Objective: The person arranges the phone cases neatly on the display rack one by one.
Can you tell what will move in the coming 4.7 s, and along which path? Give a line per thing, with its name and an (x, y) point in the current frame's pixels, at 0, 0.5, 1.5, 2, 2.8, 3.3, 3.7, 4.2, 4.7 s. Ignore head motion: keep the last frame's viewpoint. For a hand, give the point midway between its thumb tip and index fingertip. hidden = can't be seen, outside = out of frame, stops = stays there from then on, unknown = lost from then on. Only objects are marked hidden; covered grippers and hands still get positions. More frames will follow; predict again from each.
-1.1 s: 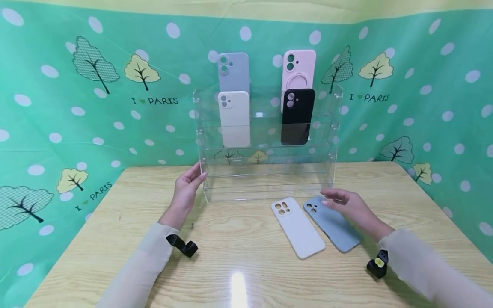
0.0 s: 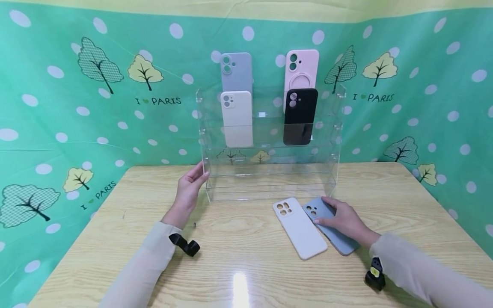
blue-gray phone case: (331, 226) (331, 225) (337, 219) (328, 190) (286, 148) (256, 129) (245, 126) (236, 135) (235, 143)
right hand: (317, 210) (317, 209) (323, 193) (328, 164) (297, 125) (266, 108) (255, 106) (244, 115) (243, 126)

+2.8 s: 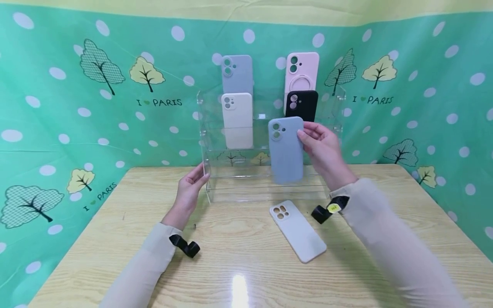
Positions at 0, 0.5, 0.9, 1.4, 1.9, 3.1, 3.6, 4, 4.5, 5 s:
blue-gray phone case: (287, 150) (256, 131) (246, 127) (236, 137) (236, 145) (239, 151) stops
right hand: (297, 127) (266, 110) (256, 108) (245, 117) (244, 128) (250, 139) (263, 148) (278, 170) (286, 204) (285, 208)

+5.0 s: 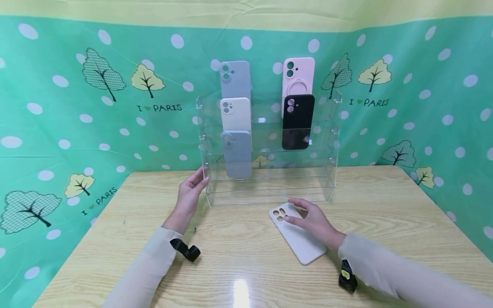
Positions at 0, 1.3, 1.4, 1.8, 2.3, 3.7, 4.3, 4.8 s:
white phone case with large four-hole camera cutout: (297, 234) (293, 235) (292, 233) (289, 229) (289, 215) (295, 135) (297, 147) (298, 150)
right hand: (284, 210) (279, 219) (278, 219) (279, 208) (281, 190) (306, 116) (308, 130) (311, 134)

